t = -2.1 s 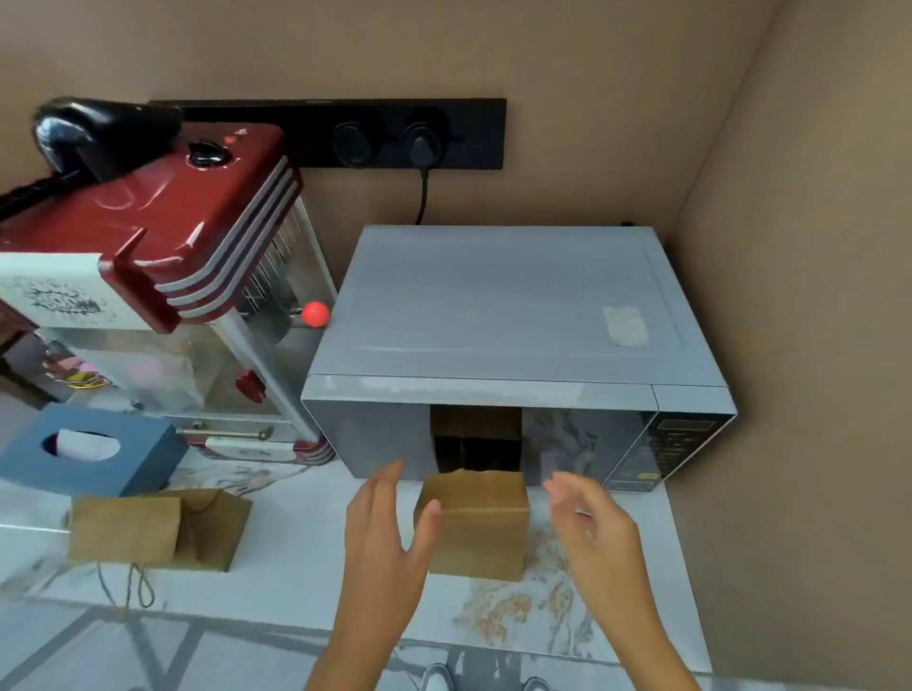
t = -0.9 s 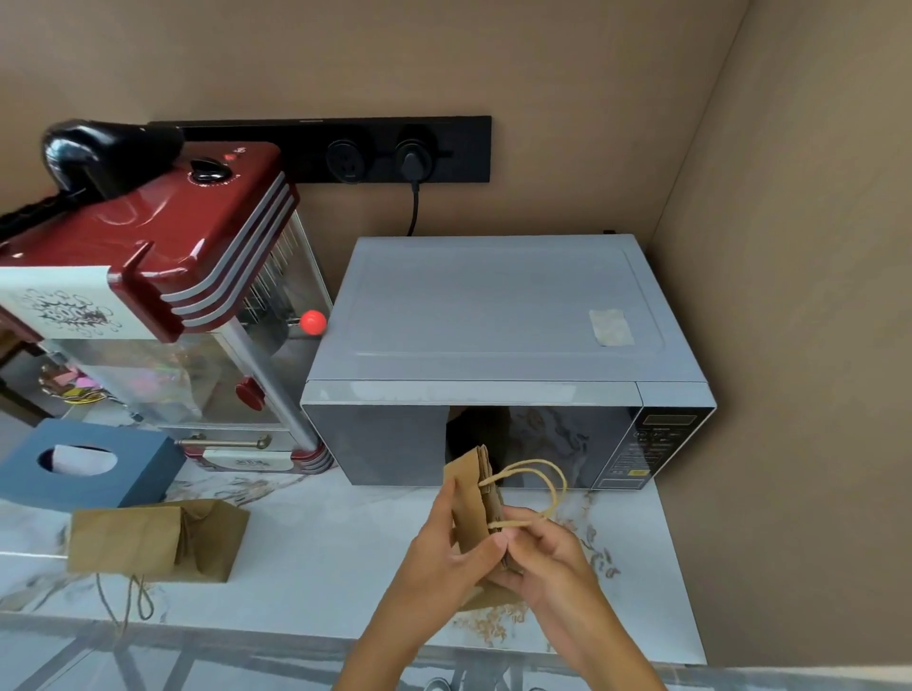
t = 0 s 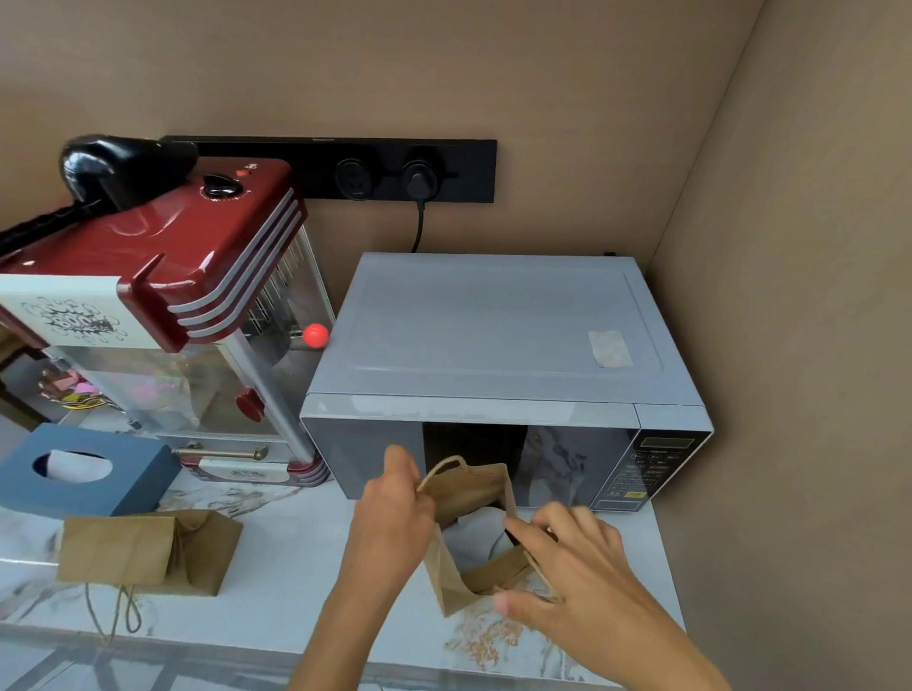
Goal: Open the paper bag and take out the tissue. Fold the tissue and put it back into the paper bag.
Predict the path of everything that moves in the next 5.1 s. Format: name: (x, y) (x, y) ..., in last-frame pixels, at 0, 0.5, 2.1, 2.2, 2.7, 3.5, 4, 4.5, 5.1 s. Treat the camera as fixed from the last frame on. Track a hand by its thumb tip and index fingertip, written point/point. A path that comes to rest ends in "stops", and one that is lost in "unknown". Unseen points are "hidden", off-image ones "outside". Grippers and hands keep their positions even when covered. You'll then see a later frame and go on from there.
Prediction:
brown paper bag with handles: (475, 537) (486, 551) (509, 550) (504, 550) (502, 538) (482, 561) stops
white tissue: (476, 536) (476, 536) hidden (464, 552) (477, 515) (486, 478) (501, 470) (498, 463) (476, 424)
left hand: (408, 494)/(416, 489) (449, 518)/(439, 522) (448, 563)/(462, 499) (439, 549)/(466, 489) (451, 514)/(485, 463) (466, 447)/(485, 445) (471, 428)/(489, 416) (447, 426)/(449, 393) (463, 457)/(466, 464)
right hand: (494, 592)/(498, 516) (510, 534)/(537, 542) (484, 551)/(489, 537) (484, 545)/(486, 532) (522, 519)/(500, 480) (527, 474)/(530, 411) (538, 432)/(526, 425) (535, 425)/(537, 434) (502, 431)/(479, 419)

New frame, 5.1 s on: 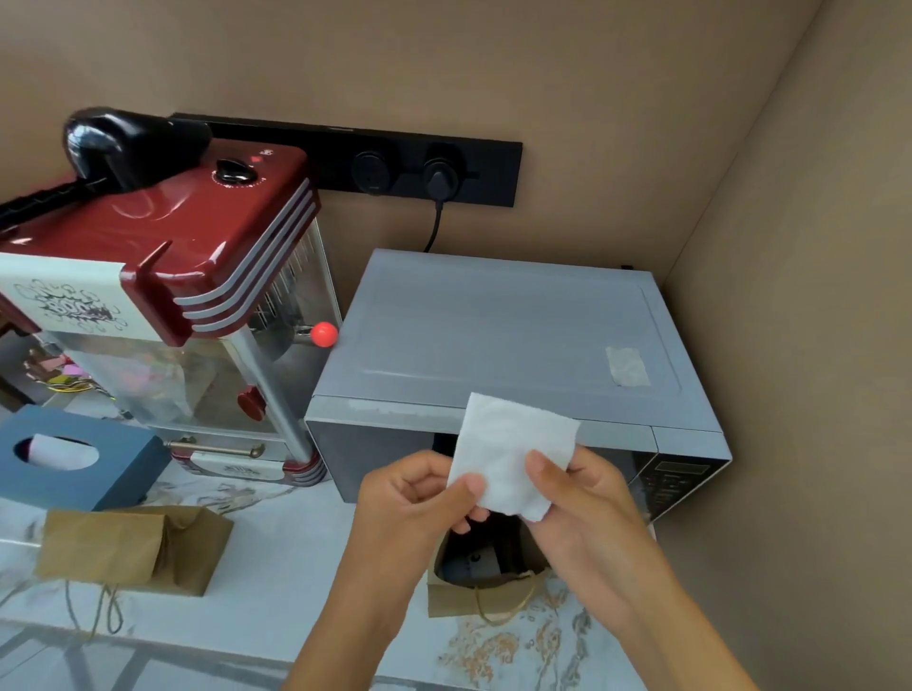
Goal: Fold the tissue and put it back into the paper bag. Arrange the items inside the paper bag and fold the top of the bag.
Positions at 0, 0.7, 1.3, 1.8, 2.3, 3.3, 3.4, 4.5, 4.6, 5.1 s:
brown paper bag with handles: (486, 573) (473, 541) (462, 551) (438, 547) (442, 550) (441, 540) (442, 539) (450, 565) (449, 566) (444, 549)
left hand: (483, 479)/(484, 486) (426, 544)/(447, 503) (414, 559)/(427, 491) (387, 553)/(397, 489) (393, 545)/(402, 497) (401, 547)/(405, 485) (402, 546)/(409, 486) (394, 552)/(402, 495) (396, 551)/(406, 495) (397, 555)/(419, 489)
right hand: (528, 456)/(501, 440) (451, 545)/(450, 554) unknown

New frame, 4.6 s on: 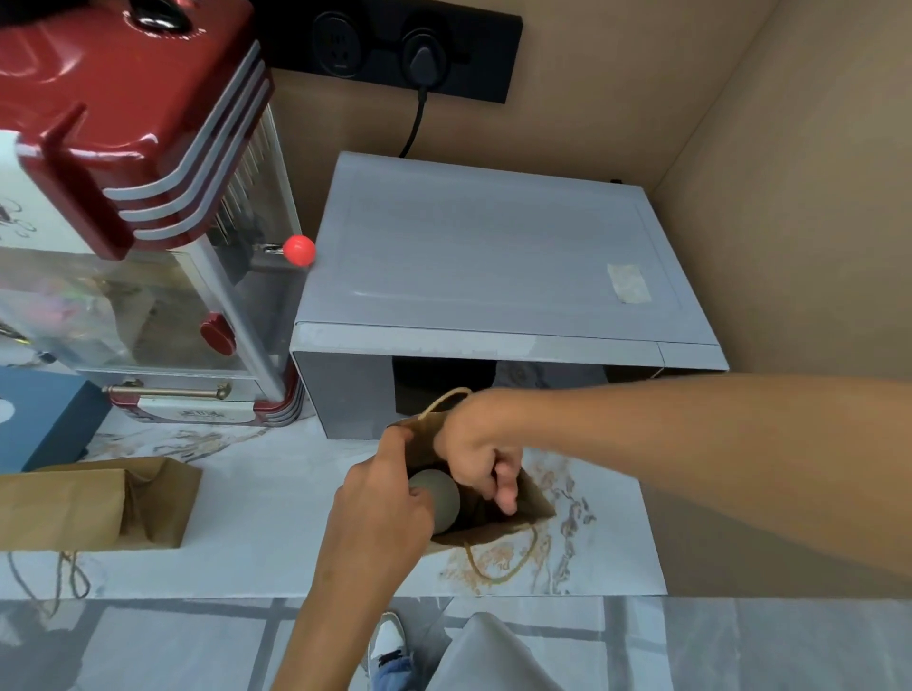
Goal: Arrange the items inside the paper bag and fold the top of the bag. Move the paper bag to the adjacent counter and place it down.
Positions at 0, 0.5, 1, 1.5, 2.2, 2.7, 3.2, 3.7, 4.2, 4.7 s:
brown paper bag with handles: (473, 492) (467, 476) (467, 476) (471, 482) (484, 510) (471, 518) (582, 600) outside outside outside
left hand: (412, 482)/(416, 425) (412, 486)/(431, 418) (422, 475)/(433, 415) (386, 533)/(376, 437) (446, 476)/(432, 477) (443, 505)/(441, 499) (544, 577)/(525, 583) outside outside outside
right hand: (493, 486)/(495, 485) (436, 511)/(430, 501) (437, 506)/(432, 492) (574, 434)/(557, 434) (517, 480)/(516, 472) (513, 501)/(512, 485) (623, 585)/(632, 602) outside outside outside

